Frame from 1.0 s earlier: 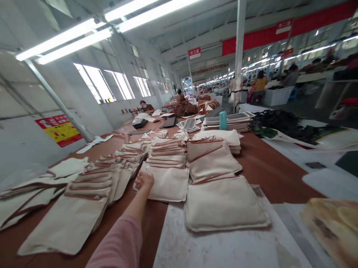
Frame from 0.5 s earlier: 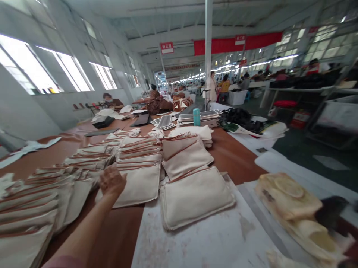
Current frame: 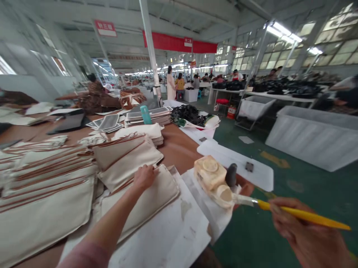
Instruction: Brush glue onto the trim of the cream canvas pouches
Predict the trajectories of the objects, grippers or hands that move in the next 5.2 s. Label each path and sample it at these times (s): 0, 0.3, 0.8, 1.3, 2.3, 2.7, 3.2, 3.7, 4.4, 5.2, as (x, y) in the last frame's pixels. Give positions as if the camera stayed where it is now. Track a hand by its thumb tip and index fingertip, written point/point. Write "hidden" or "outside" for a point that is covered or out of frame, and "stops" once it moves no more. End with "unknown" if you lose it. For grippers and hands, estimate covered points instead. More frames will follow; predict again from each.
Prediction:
yellow-handled glue brush: hidden (253, 197) (255, 221) (288, 222) (297, 242) (302, 258) (288, 243) (278, 231) (229, 225) (226, 229)
cream canvas pouch with brown trim: (140, 199) (143, 205) (144, 228) (147, 243) (158, 266) (154, 258) outside outside outside outside
left hand: (158, 170)/(155, 170) (160, 170)/(157, 177) (173, 195)/(172, 202) (177, 213)/(179, 217) outside/(196, 266) outside (165, 230)/(175, 225) (138, 216)/(134, 222) (156, 233)/(156, 231) (170, 260)/(169, 261)

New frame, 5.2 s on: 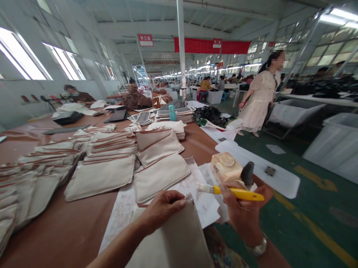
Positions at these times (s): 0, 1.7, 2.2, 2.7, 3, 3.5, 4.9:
yellow-handled glue brush: (230, 192) hidden hidden (264, 189) (244, 202) (273, 214) hidden
cream canvas pouch with brown trim: (171, 238) (99, 183) (96, 184) stops
cream canvas pouch with brown trim: (161, 176) (161, 176) (164, 174) (174, 185) (181, 224) (179, 244) (194, 209)
left hand: (188, 203)/(186, 207) (134, 152)/(134, 150) (171, 157)/(169, 155) (186, 173)/(185, 176) (194, 197)/(193, 201) (196, 205)/(194, 210) (195, 167)/(197, 170)

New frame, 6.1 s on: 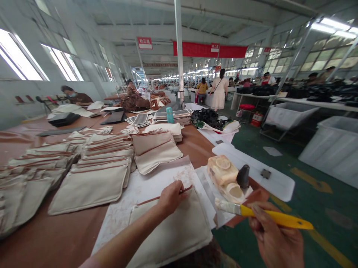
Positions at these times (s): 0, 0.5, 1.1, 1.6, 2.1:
yellow-handled glue brush: (260, 214) (280, 227) (252, 213) (220, 205) (237, 202)
cream canvas pouch with brown trim: (171, 229) (169, 238) (171, 240) (172, 245) (172, 248)
left hand: (185, 196)/(182, 192) (179, 213)/(174, 217) (180, 214)/(186, 204) (192, 212)/(195, 215) (192, 216)/(192, 219)
right hand: (254, 208)/(251, 206) (274, 219)/(273, 218) (246, 207)/(244, 206) (217, 199)/(216, 202) (229, 196)/(228, 198)

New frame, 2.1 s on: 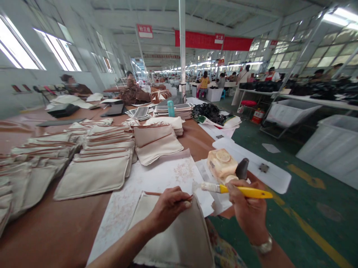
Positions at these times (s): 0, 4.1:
cream canvas pouch with brown trim: (172, 231) (73, 193)
left hand: (192, 204)/(191, 207) (165, 147)/(162, 143)

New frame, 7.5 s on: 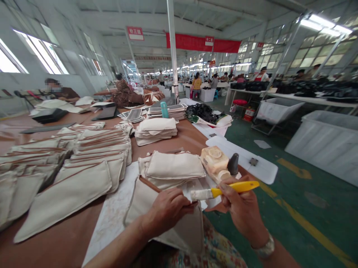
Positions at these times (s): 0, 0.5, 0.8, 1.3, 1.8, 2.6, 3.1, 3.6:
yellow-handled glue brush: (225, 190) (228, 199) (234, 201) (251, 177) (240, 182) (259, 188) (245, 193) (266, 197)
cream canvas pouch with brown trim: (171, 220) (176, 225) (173, 229) (157, 201) (172, 212) (181, 215) (184, 222) (187, 230)
left hand: (192, 208)/(187, 208) (193, 211)/(186, 211) (192, 204)/(186, 205) (157, 137)/(162, 162) (182, 182)/(178, 181) (195, 185)/(193, 189) (200, 195)/(201, 197) (198, 201)/(199, 203)
right hand: (225, 184)/(223, 190) (220, 189)/(220, 196) (232, 187)/(231, 196) (246, 175)/(244, 176) (238, 183)/(234, 182) (252, 184)/(249, 183) (235, 186)/(232, 186) (252, 191)/(249, 189)

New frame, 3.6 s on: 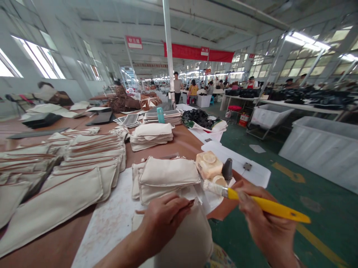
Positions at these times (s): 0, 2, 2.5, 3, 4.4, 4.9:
yellow-handled glue brush: (253, 201) hidden hidden (249, 189) hidden hidden
cream canvas pouch with brown trim: (179, 238) (63, 212) stops
cream canvas pouch with brown trim: (169, 170) (174, 175) (171, 174) (168, 187) (152, 233) (143, 236)
left hand: (189, 207)/(190, 210) (173, 159)/(172, 158) (183, 159)/(180, 157) (177, 176)/(180, 178) (136, 216)/(131, 214) (129, 226)/(128, 224)

